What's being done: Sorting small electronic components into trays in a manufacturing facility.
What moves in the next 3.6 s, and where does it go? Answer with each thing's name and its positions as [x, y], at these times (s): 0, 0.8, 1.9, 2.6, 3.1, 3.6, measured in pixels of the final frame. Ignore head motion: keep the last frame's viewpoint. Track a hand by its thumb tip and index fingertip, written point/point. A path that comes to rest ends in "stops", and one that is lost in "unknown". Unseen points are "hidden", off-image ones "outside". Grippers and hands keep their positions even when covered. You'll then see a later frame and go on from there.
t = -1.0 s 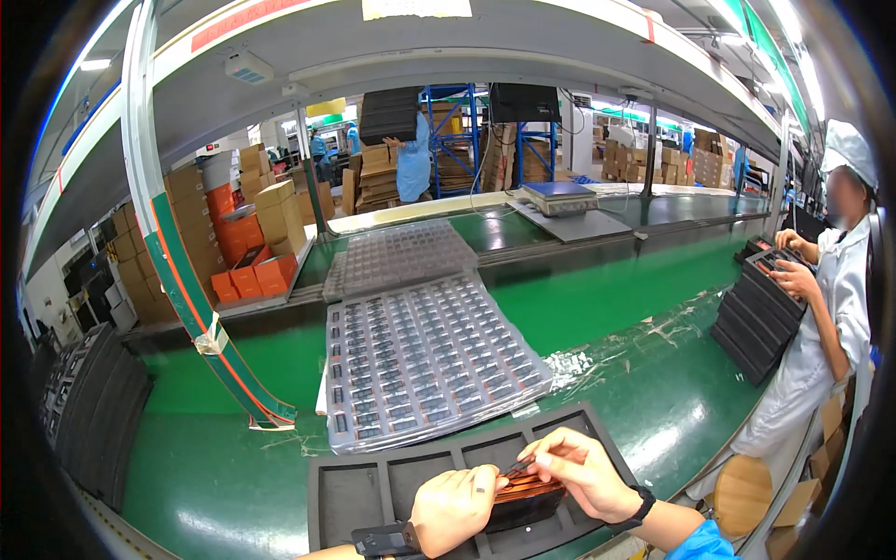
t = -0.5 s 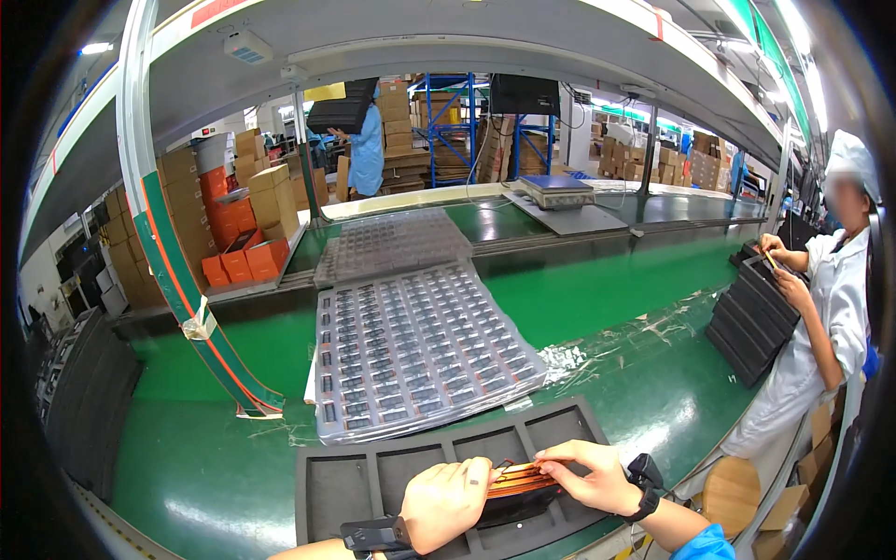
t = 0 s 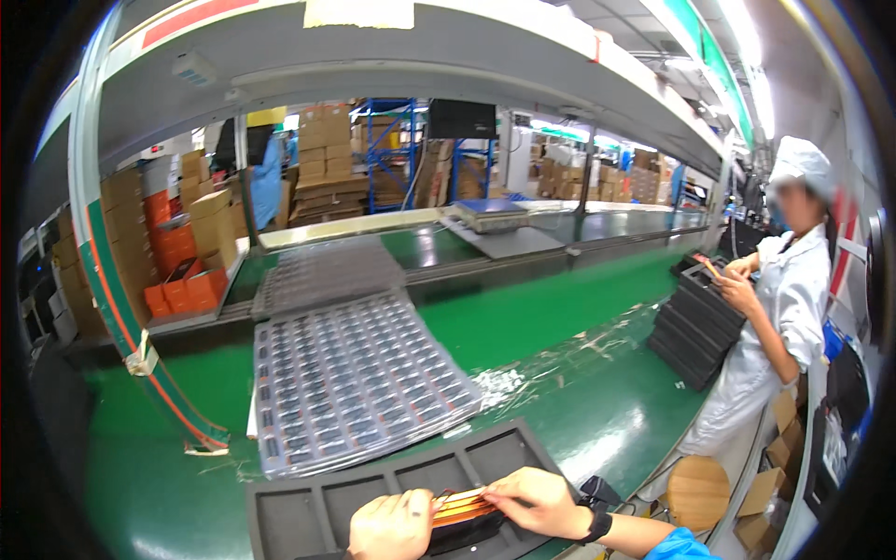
left hand: [437, 502]/[427, 505] [441, 505]/[431, 508] [445, 504]/[428, 509] [447, 503]/[429, 507] [454, 509]/[432, 499] [464, 520]/[432, 504]
right hand: [489, 500]/[489, 492] [456, 521]/[449, 499] [498, 500]/[495, 490] [496, 531]/[497, 513] [451, 516]/[444, 494] [501, 507]/[504, 495]

